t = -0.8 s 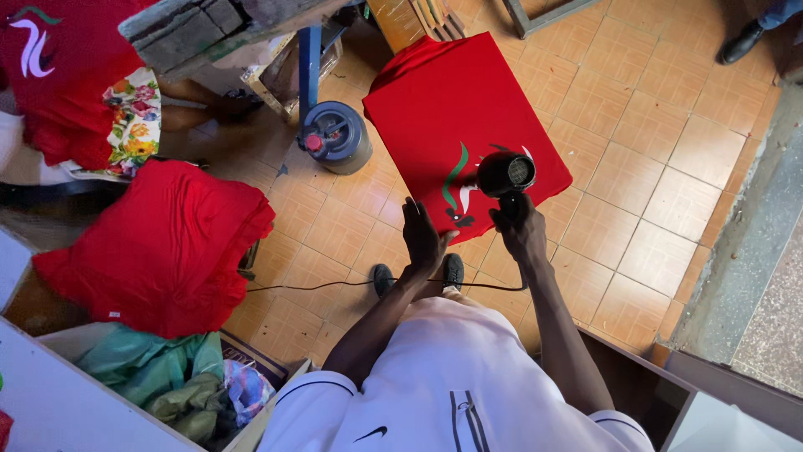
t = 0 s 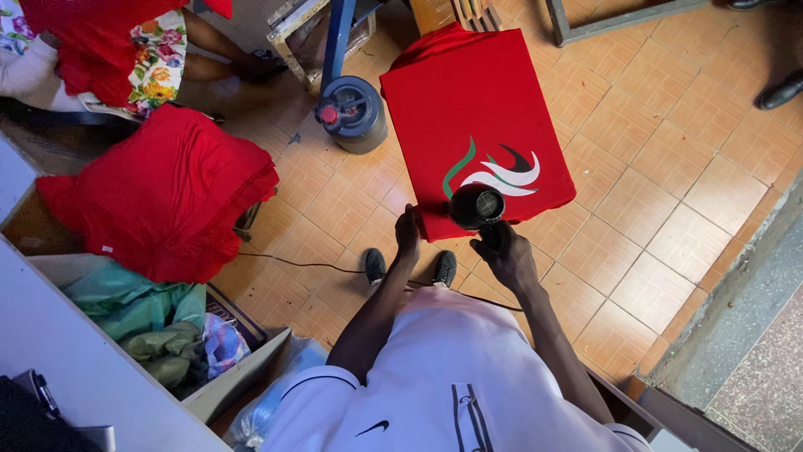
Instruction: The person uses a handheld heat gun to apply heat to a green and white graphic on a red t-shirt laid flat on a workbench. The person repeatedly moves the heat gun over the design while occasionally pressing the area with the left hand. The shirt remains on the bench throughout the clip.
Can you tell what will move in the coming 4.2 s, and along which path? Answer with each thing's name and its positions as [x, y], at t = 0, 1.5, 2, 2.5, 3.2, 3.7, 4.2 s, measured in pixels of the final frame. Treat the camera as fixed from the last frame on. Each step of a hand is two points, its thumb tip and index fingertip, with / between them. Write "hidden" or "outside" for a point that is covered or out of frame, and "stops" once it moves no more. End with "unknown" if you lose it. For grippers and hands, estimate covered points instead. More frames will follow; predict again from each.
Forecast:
black handheld heat gun (hair dryer): [478, 208] [516, 174] [564, 191] [589, 169] [578, 155] [562, 177] [532, 160]
right hand: [474, 243]/[491, 240] [505, 204]/[522, 202] [535, 219]/[552, 224] [562, 196]/[577, 203] [546, 182]/[566, 189] [534, 205]/[552, 212] [510, 190]/[529, 189]

